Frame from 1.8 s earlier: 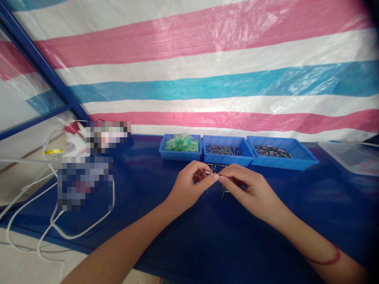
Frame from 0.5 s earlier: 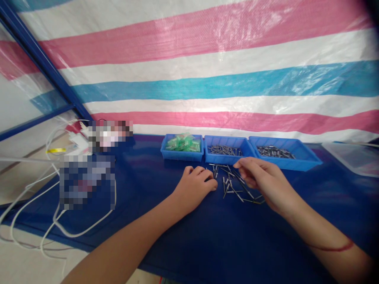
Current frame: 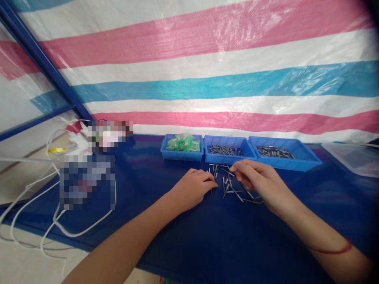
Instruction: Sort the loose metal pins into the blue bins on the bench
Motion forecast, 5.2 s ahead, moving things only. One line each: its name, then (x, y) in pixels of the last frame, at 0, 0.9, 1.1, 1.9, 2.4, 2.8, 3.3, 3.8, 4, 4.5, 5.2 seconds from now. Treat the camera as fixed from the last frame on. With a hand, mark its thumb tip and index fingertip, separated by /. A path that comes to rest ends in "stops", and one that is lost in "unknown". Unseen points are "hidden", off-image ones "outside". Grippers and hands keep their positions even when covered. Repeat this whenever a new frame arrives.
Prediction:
metal pin: hidden (221, 174) (222, 176) (233, 153) (261, 152) hidden hidden hidden hidden hidden hidden
metal pin: hidden hidden hidden hidden hidden hidden (210, 177) (219, 171) (223, 173) (217, 177) hidden
left hand: (209, 187)/(218, 188) (219, 178)/(220, 173) (221, 179)/(223, 178) (218, 179)/(215, 171) (210, 187)/(208, 182) (211, 186)/(209, 183) (208, 177)/(212, 175) (215, 174)/(213, 170) (221, 180)/(223, 177) (222, 181)/(220, 179) (211, 184)/(212, 181)
right hand: (234, 163)/(230, 173) (222, 174)/(222, 178) (224, 175)/(222, 176) (239, 161)/(236, 167) (267, 147)/(262, 149) (243, 158)/(243, 163) (227, 170)/(227, 176) (223, 172)/(223, 176) (226, 171)/(224, 173) (224, 176)/(221, 177) (275, 144)/(266, 147)

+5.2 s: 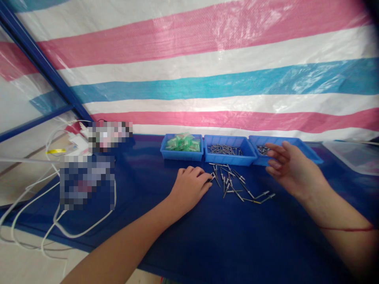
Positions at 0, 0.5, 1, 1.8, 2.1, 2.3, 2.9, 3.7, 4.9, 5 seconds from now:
metal pin: hidden (212, 177) (215, 177) (218, 174) (220, 172) (220, 174) hidden hidden hidden hidden
metal pin: hidden hidden hidden hidden hidden hidden hidden (219, 176) (273, 136) (281, 140)
left hand: (211, 184)/(212, 181) (210, 179)/(213, 177) (214, 172)/(215, 165) (215, 174)/(217, 173) (215, 174)/(217, 173) (218, 177)/(220, 178) (201, 181)/(206, 173) (220, 179)/(220, 177) (215, 185)/(215, 177) (213, 187)/(213, 180)
right hand: (275, 143)/(267, 146) (231, 167)/(231, 175) (217, 183)/(212, 185) (219, 180)/(217, 181) (224, 177)/(225, 175) (225, 175)/(228, 180) (280, 139)/(268, 145) (222, 174)/(220, 175) (270, 143)/(267, 146) (282, 139)/(277, 143)

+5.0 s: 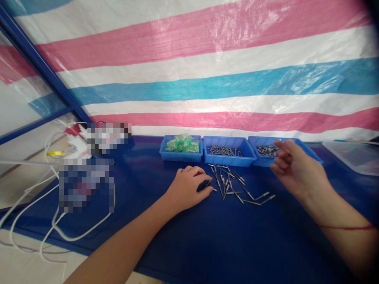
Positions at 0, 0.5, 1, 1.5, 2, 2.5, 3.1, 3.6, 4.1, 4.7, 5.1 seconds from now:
metal pin: hidden (211, 183) (214, 182) (214, 177) (217, 176) (223, 180) hidden hidden hidden hidden hidden
left hand: (213, 189)/(212, 182) (210, 186)/(212, 181) (215, 183)/(218, 173) (213, 174)/(212, 176) (212, 176)/(212, 176) (218, 181)/(219, 186) (213, 188)/(212, 184) (217, 180)/(216, 179) (219, 182)/(215, 175) (216, 176)/(214, 177) (214, 177)/(214, 176)
right hand: (281, 141)/(276, 145) (244, 157)/(239, 164) (218, 184)/(215, 190) (217, 182)/(213, 185) (220, 179)/(220, 180) (226, 183)/(228, 191) (281, 141)/(274, 144) (219, 181)/(218, 178) (222, 178)/(221, 181) (215, 183)/(212, 187) (220, 180)/(220, 180)

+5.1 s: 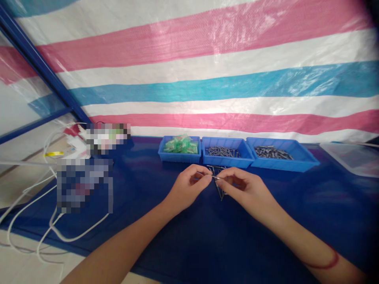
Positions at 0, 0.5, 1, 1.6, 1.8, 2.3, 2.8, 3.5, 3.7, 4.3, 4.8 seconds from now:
metal pin: (215, 177) (232, 161) hidden hidden hidden hidden hidden hidden hidden hidden hidden
metal pin: hidden hidden hidden (216, 177) (217, 179) (216, 181) (277, 135) hidden hidden hidden hidden
metal pin: hidden hidden hidden hidden hidden hidden hidden (213, 175) (213, 181) (214, 177) (229, 166)
left hand: (211, 178)/(211, 177) (218, 189)/(220, 179) (215, 191)/(216, 191) (217, 182)/(217, 182) (220, 185)/(221, 181) (220, 186)/(216, 184) (218, 193)/(221, 180) (213, 182)/(215, 182) (212, 178)/(214, 177) (211, 176)/(212, 176) (220, 192)/(223, 182)
right hand: (217, 181)/(217, 181) (243, 161)/(243, 165) (267, 150)/(267, 142) (219, 179)/(215, 180) (220, 178)/(215, 179) (222, 181)/(215, 181) (273, 145)/(269, 147) (223, 178)/(218, 173) (212, 188)/(207, 188) (216, 182)/(213, 183) (240, 164)/(239, 170)

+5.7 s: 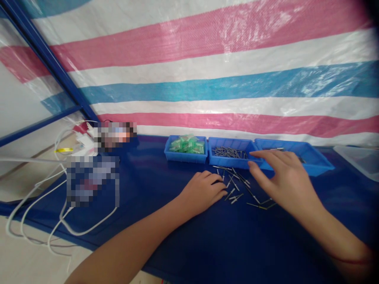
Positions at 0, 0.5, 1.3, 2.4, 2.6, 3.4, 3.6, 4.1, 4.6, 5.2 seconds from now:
metal pin: hidden (223, 176) (222, 174) (255, 153) hidden hidden hidden hidden hidden hidden
left hand: (227, 194)/(227, 191) (222, 182)/(229, 175) (222, 177)/(218, 166) (227, 191)/(224, 180) (223, 194)/(220, 187) (220, 187)/(218, 189) (226, 181)/(222, 185) (230, 188)/(230, 190) (227, 186)/(222, 183) (237, 208)/(244, 196)
right hand: (252, 164)/(249, 156) (229, 180)/(226, 176) (226, 180)/(224, 184) (269, 155)/(266, 156) (296, 145)/(297, 141) (228, 182)/(225, 182) (226, 183)/(220, 183) (228, 182)/(225, 178) (231, 182)/(226, 183) (289, 146)/(290, 149)

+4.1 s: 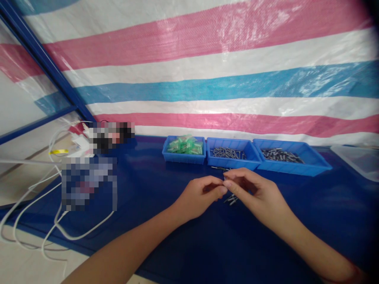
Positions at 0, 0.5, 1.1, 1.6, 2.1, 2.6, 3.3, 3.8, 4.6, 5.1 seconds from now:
metal pin: hidden hidden hidden hidden hidden hidden (223, 183) (219, 174) hidden hidden
metal pin: hidden hidden hidden (234, 199) (224, 196) (224, 197) (224, 197) (224, 197) (223, 200) (222, 183)
left hand: (229, 191)/(228, 192) (226, 189)/(221, 185) (236, 210)/(243, 198) (227, 201)/(228, 197) (219, 193)/(223, 187) (215, 188)/(215, 189) (227, 189)/(226, 188) (223, 184)/(220, 177) (224, 199)/(221, 198) (222, 183)/(220, 186)
right hand: (227, 184)/(224, 180) (229, 184)/(225, 185) (288, 147)/(288, 149) (236, 191)/(234, 190) (228, 195)/(228, 195) (227, 192)/(225, 192) (226, 183)/(223, 185) (230, 180)/(226, 184) (265, 154)/(258, 157) (225, 184)/(222, 188)

